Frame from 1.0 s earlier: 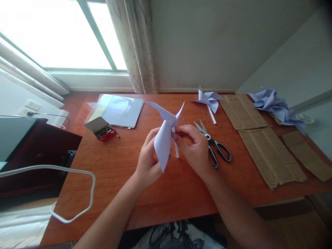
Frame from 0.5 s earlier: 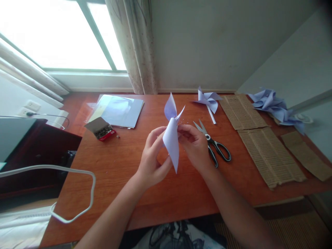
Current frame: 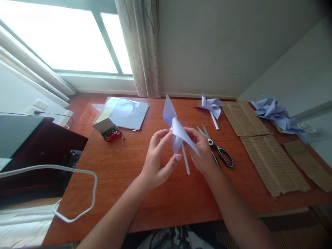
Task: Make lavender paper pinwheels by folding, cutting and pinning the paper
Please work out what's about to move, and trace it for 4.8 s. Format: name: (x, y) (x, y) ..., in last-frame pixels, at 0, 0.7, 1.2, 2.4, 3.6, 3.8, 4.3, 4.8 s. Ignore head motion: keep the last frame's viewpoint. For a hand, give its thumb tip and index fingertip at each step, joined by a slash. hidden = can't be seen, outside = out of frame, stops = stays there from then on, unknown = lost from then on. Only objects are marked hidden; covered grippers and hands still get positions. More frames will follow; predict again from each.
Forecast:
lavender paper pinwheel: (177, 129) (175, 129) (167, 129) (167, 121) (170, 129) stops
rolled paper stick: (185, 158) (189, 160) (174, 138) hidden (183, 160) (183, 160) (181, 154) (179, 147)
left hand: (179, 156)/(178, 134) (166, 147)/(176, 134) (174, 148)/(167, 129) (171, 154)/(167, 130) (163, 152)/(170, 131) (164, 151)/(172, 131) (161, 151)/(169, 128) (159, 150)/(169, 130)
right hand: (182, 135)/(179, 132) (179, 135)/(177, 131) (175, 142)/(170, 132) (178, 136)/(175, 138) (180, 147)/(176, 156) stops

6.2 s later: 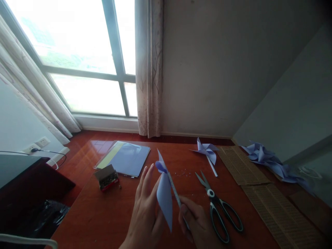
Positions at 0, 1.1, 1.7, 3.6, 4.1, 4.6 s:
lavender paper pinwheel: (163, 181) (164, 168) (166, 170) (165, 171) (163, 171) (166, 171)
rolled paper stick: (178, 200) (177, 206) (177, 211) (175, 209) (174, 205) (174, 201)
left hand: (162, 201)/(165, 175) (159, 201)/(163, 173) (156, 201)/(165, 175) stops
right hand: (180, 203)/(169, 206) (177, 206)/(175, 223) (175, 206)/(172, 222) (175, 208)/(173, 227) unknown

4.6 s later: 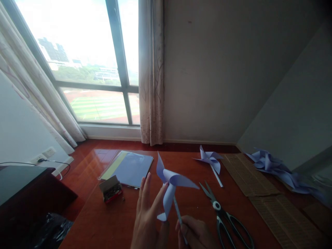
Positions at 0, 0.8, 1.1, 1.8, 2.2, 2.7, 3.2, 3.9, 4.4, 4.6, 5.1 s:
lavender paper pinwheel: (170, 182) (168, 177) (168, 177) (179, 173) (181, 174) (191, 172) (214, 188) (246, 210) (246, 214) stops
rolled paper stick: (178, 214) (181, 220) (181, 219) (186, 207) (189, 208) (201, 205) (231, 222) (266, 242) outside stops
black and white scissors: (221, 212) (221, 212) (221, 212) (221, 212) (221, 212) (221, 212) (221, 212) (200, 208) (191, 205) stops
left hand: (160, 211)/(166, 186) (159, 213)/(165, 185) (159, 212)/(165, 185) (159, 207)/(160, 184) (163, 202)/(160, 183) (171, 203)/(167, 188) outside/(226, 244) outside/(227, 246) outside/(213, 239) (186, 221)/(191, 218) (175, 217)/(180, 211)
right hand: (180, 222)/(178, 240) (181, 219)/(179, 239) (180, 219)/(179, 238) (187, 214)/(180, 225) (189, 212)/(181, 212) (198, 205)/(195, 211) unknown

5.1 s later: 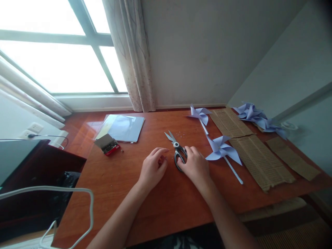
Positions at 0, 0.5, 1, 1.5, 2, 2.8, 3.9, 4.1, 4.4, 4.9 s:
black and white scissors: (178, 149) (163, 152) (121, 169) (119, 165) stops
left hand: (165, 157)/(169, 153) (169, 158)/(167, 147) (129, 175)/(123, 163) (136, 171)/(132, 161) (177, 152)/(175, 163) (174, 155)/(176, 158) (175, 154)/(175, 159) (177, 157)/(178, 163) (194, 167)/(196, 173) (229, 187)/(234, 184)
right hand: (181, 157)/(184, 150) (170, 168)/(167, 154) (177, 174)/(170, 170) (175, 171)/(171, 169) (177, 147)/(179, 158) (169, 156)/(166, 153) (170, 155)/(165, 154) (188, 151)/(185, 150) (231, 141)/(231, 144) (221, 146)/(222, 145)

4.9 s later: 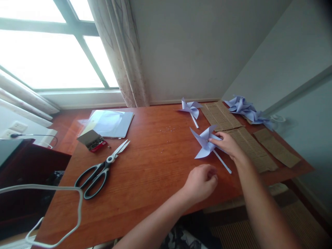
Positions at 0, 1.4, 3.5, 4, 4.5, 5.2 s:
lavender paper pinwheel: (206, 141) (234, 144) (283, 136) (283, 136) (284, 130) (273, 122)
rolled paper stick: (222, 160) (227, 158) hidden hidden (212, 153) (212, 153)
left hand: (214, 178)/(219, 176) (224, 165)/(226, 168) (255, 116)/(251, 116) unknown
right hand: (209, 140)/(211, 138) (235, 144)/(234, 142) (285, 140)/(281, 141) (283, 139)/(282, 142) (283, 133)/(283, 135) (269, 125)/(269, 124)

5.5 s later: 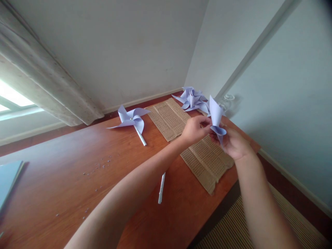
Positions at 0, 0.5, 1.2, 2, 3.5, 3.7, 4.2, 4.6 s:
lavender paper pinwheel: (217, 122) (213, 114) (210, 109) (226, 102) (211, 106) stops
left hand: (211, 127)/(213, 127) (209, 123)/(210, 124) (211, 116)/(212, 118) (207, 113)/(206, 116) (204, 110)/(205, 111) stops
right hand: (218, 124)/(215, 125) (210, 127)/(213, 119) (217, 116)/(214, 114) (232, 110)/(229, 107) (212, 109)/(211, 111) stops

